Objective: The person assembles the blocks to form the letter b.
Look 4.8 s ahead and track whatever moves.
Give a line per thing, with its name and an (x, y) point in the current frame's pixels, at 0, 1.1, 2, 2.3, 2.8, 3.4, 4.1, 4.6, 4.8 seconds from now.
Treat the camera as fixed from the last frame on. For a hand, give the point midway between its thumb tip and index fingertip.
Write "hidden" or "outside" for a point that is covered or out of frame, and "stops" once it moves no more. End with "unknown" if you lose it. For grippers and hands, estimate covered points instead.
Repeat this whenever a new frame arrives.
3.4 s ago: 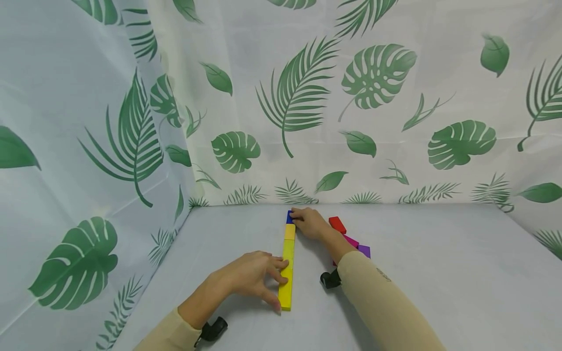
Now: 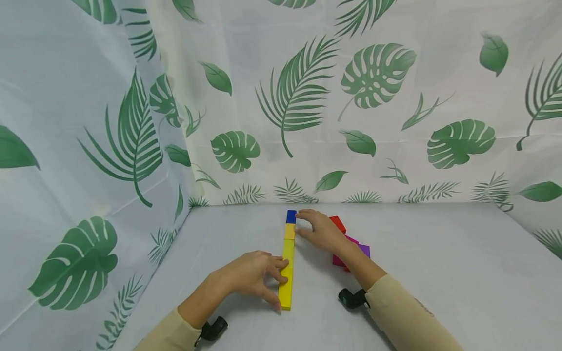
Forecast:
right hand: (305, 223) (316, 224) (326, 225) (329, 226) (334, 236) (340, 250) (337, 252) stops

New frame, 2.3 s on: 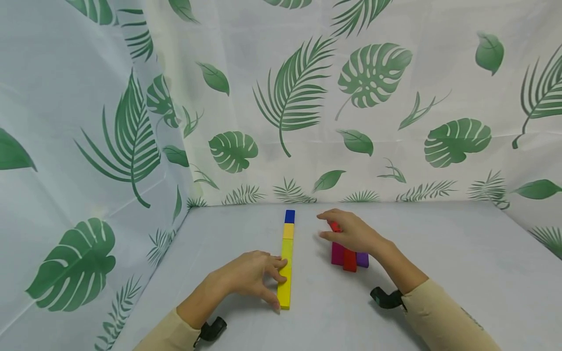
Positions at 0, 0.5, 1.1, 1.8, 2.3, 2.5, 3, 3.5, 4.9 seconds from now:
magenta block: (337, 253) (337, 253) (337, 252) (332, 253) (330, 252) (330, 252) (326, 252) (324, 250) (313, 245)
right hand: (327, 226) (333, 235) (339, 249) (336, 251) (332, 249) (332, 249) (330, 250) (331, 251) (324, 247)

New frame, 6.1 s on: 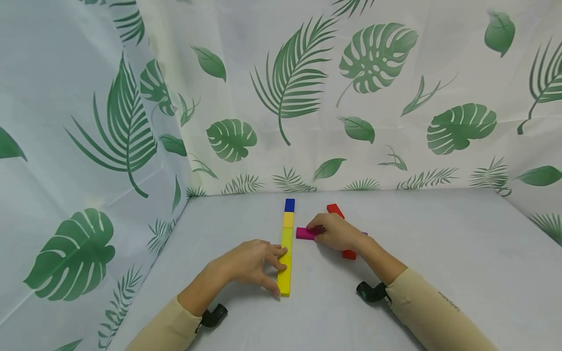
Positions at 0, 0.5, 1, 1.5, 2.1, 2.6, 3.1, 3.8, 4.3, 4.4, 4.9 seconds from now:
right hand: (319, 234) (318, 232) (317, 233) (316, 233) (316, 233) (316, 233) (314, 234) (317, 223) (328, 216) (330, 216) (339, 222)

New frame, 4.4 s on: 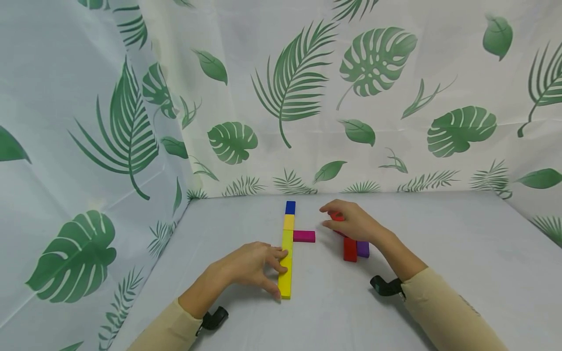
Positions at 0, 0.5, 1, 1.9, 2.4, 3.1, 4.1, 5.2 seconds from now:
red block: (350, 251) (350, 251) (350, 249) (342, 247) (338, 245) (335, 247) (333, 246) (330, 244)
right hand: (330, 218) (340, 224) (348, 241) (345, 248) (343, 248) (340, 250) (338, 247) (333, 242)

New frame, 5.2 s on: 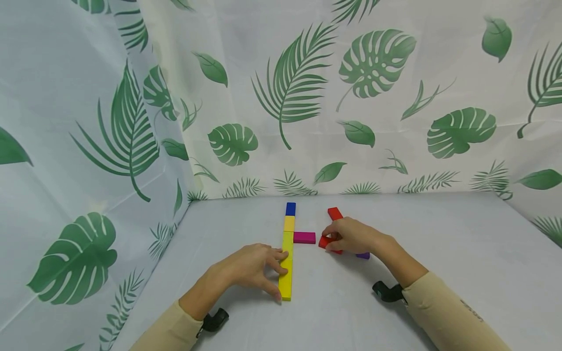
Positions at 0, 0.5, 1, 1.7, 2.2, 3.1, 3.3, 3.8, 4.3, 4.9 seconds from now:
right hand: (333, 244) (332, 243) (331, 242) (330, 242) (330, 242) (329, 243) (330, 244) (330, 243) (329, 241) (331, 226)

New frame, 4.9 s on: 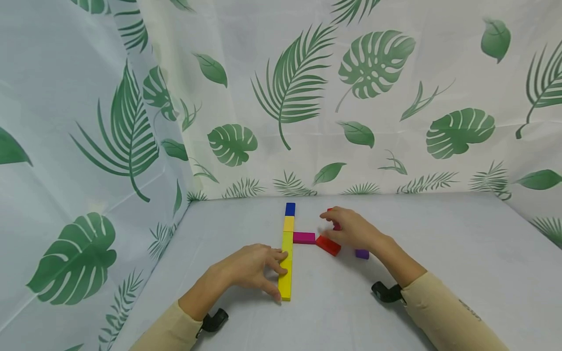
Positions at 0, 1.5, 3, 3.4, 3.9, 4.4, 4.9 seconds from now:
right hand: (330, 226) (344, 225) (345, 231) (346, 230) (345, 226) (345, 226) (348, 237)

